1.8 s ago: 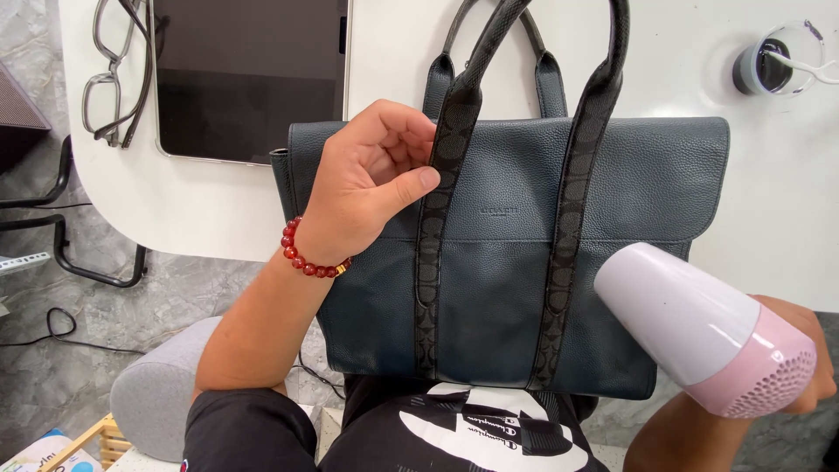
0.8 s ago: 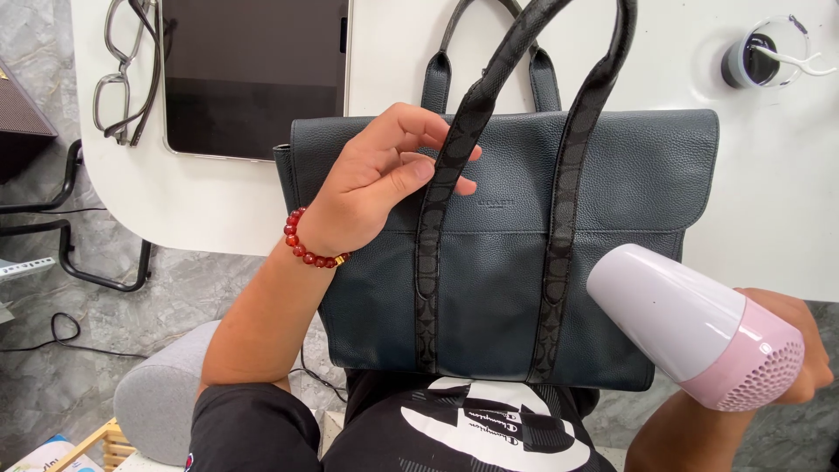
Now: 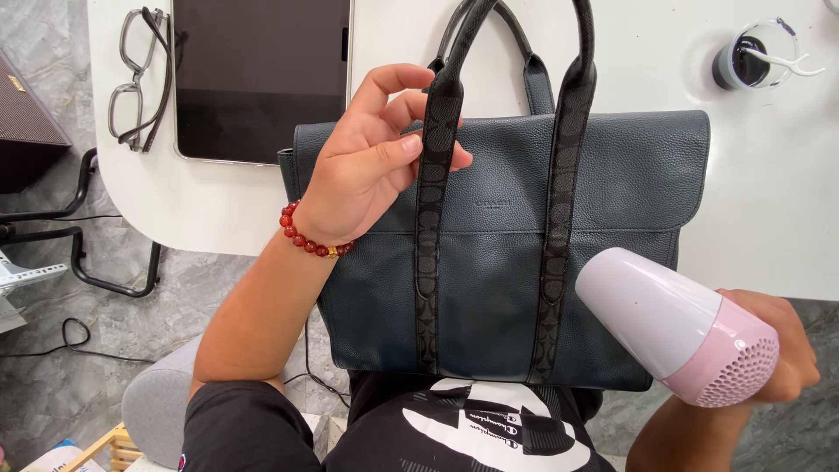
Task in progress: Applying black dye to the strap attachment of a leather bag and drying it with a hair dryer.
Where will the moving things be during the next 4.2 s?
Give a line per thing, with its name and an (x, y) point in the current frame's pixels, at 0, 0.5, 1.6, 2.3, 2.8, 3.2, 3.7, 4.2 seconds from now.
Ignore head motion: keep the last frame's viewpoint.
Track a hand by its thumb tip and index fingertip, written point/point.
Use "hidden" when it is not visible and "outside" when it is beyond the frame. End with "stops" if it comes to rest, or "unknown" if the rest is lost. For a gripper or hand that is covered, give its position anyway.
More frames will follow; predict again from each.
pink and white hair dryer: (680, 329) (675, 327) (682, 335) (674, 331) (679, 323) (649, 333) (675, 298) (665, 310)
left hand: (415, 140)/(432, 77) (423, 122)/(436, 41) (437, 129)/(435, 37) (426, 134)/(428, 60) (424, 117)/(422, 39) (380, 198)/(362, 112) (428, 263)/(423, 248) (386, 272)/(355, 305)
right hand: (688, 302)/(716, 296) (699, 296)/(717, 296) (701, 306)/(727, 295) (678, 314)/(723, 290) (700, 302)/(728, 293) (699, 292)/(719, 289) (700, 278)/(730, 272) (684, 290)/(714, 279)

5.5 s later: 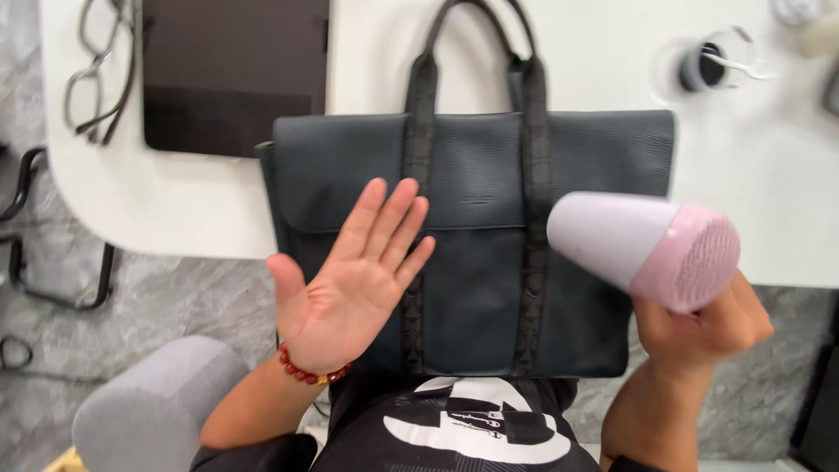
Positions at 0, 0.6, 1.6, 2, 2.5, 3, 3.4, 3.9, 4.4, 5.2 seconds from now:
pink and white hair dryer: (645, 249) (656, 239) (680, 258) (665, 276) (654, 364) (621, 362) (698, 346) (705, 251) (711, 214) (709, 229)
left hand: (267, 255)/(385, 184) (371, 223)/(370, 204) (428, 226)/(421, 188) (432, 223)/(423, 184) (420, 213)/(417, 186) (413, 203)/(413, 186) (410, 198)/(414, 186) (399, 220)/(396, 206) (366, 220)/(349, 200) (366, 222)/(353, 196)
right hand: (646, 255)/(674, 253) (668, 270)/(715, 257) (682, 269)/(712, 273) (711, 248)/(726, 251) (641, 325)/(708, 303) (627, 335)/(683, 317) (682, 337)/(736, 295) (708, 256)/(734, 250) (694, 241)/(731, 242) (689, 256)/(729, 261)

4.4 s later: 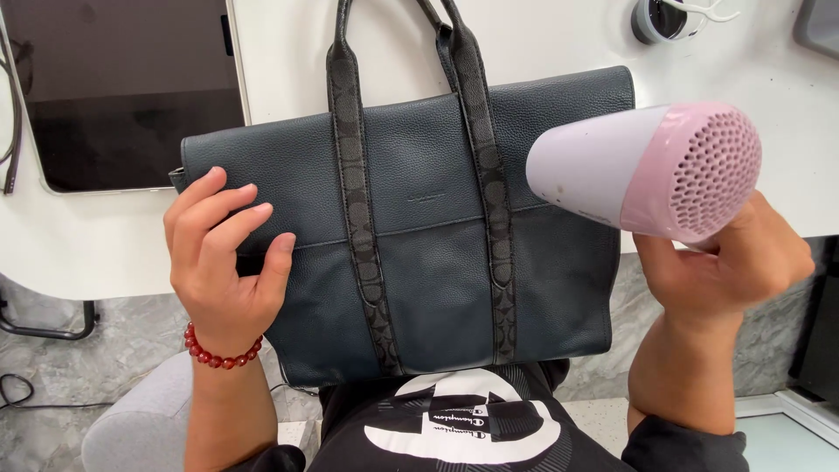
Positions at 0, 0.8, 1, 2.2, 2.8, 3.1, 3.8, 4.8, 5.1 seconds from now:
pink and white hair dryer: (649, 173) (646, 190) (631, 200) (626, 225) (607, 274) (600, 271) (670, 213) (588, 262) (588, 256)
left hand: (291, 228)/(263, 211) (292, 230)/(265, 208) (296, 231)/(269, 208) (302, 228)/(281, 209) (302, 228)/(283, 202) (267, 312)/(260, 233) (288, 299)/(284, 289) (281, 273)/(235, 247) (284, 272)/(239, 247)
right hand: (635, 204)/(671, 201) (629, 221)/(670, 221) (626, 221)/(668, 218) (620, 230)/(665, 227) (637, 246)/(669, 232) (628, 241)/(663, 232) (650, 238)/(687, 213) (634, 240)/(660, 242) (633, 240)/(661, 243)

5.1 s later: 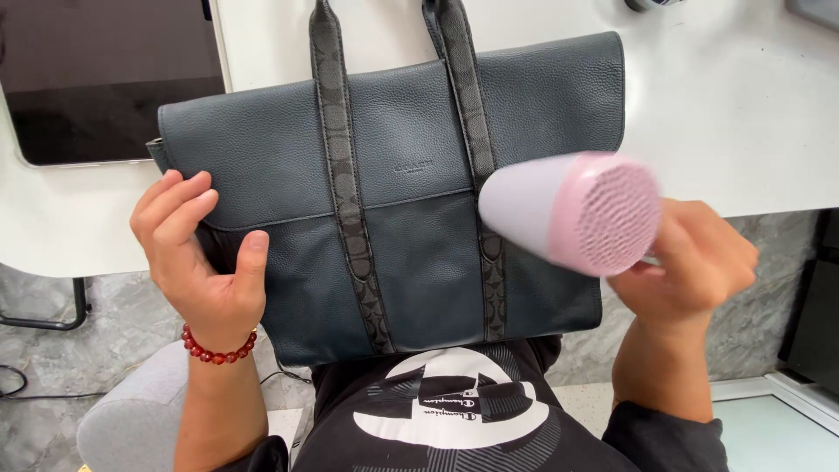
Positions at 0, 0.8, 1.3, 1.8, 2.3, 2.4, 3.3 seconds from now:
pink and white hair dryer: (572, 212) (604, 207) (604, 177) (618, 178) (590, 213) (594, 192) (677, 187)
left hand: (260, 226)/(211, 196) (246, 208)/(192, 171) (258, 208)/(209, 166) (259, 205)/(211, 165) (266, 175)/(224, 129) (284, 132)/(248, 85) (283, 59)/(260, 2)
right hand: (617, 195)/(644, 195) (596, 210)/(632, 197) (591, 193)/(625, 179) (598, 193)/(637, 177) (599, 193)/(637, 186) (601, 192)/(632, 191) (650, 183)/(713, 154)

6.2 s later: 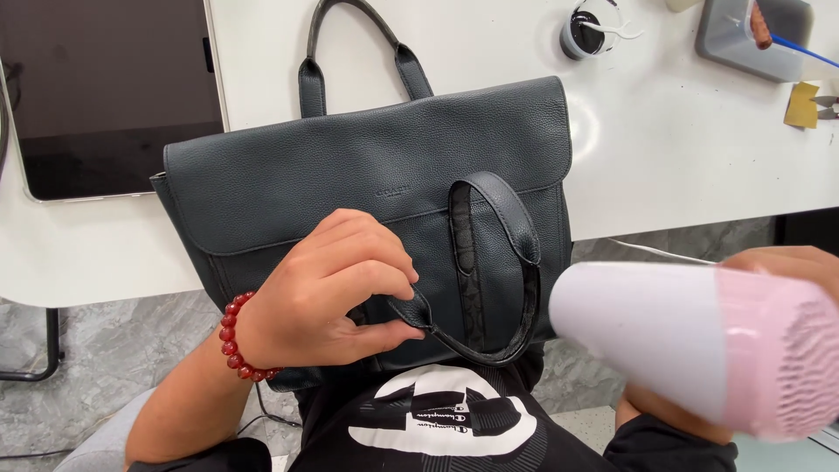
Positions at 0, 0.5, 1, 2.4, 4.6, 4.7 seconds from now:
pink and white hair dryer: hidden hidden (646, 316) hidden hidden (663, 373)
left hand: (418, 333)/(401, 298) (424, 333)/(409, 291) (410, 327)/(397, 290) (371, 304)/(362, 300) (390, 306)/(377, 299) (395, 307)/(377, 300)

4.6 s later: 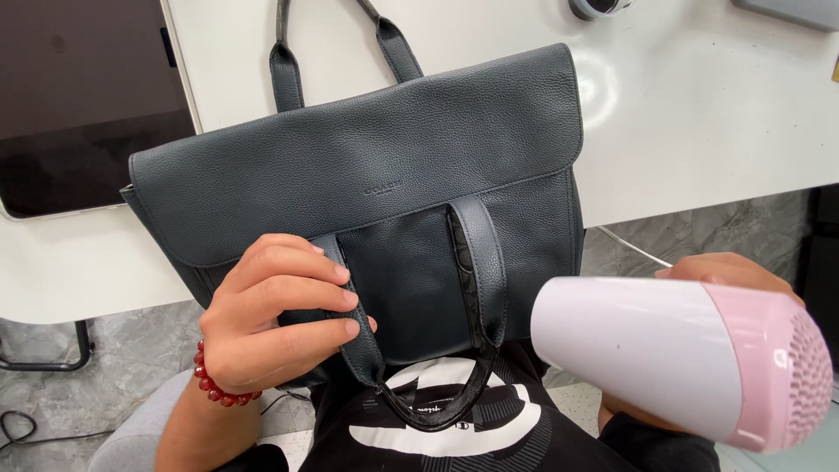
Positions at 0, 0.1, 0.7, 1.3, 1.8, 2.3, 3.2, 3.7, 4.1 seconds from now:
pink and white hair dryer: hidden (687, 368) (747, 221) (734, 105) (736, 108) (710, 76) stops
dark blue leather bag with handles: (380, 223) (381, 222) (396, 240) (380, 246) (377, 244) (376, 244) (375, 192) (375, 192) (371, 203)
left hand: (370, 322)/(352, 319) (375, 323)/(352, 321) (328, 238)/(292, 230) (289, 137)/(277, 131) (286, 137)/(275, 130) (283, 139)/(274, 130) (278, 170)/(274, 159) (277, 177)/(269, 166) (287, 176)/(279, 160)

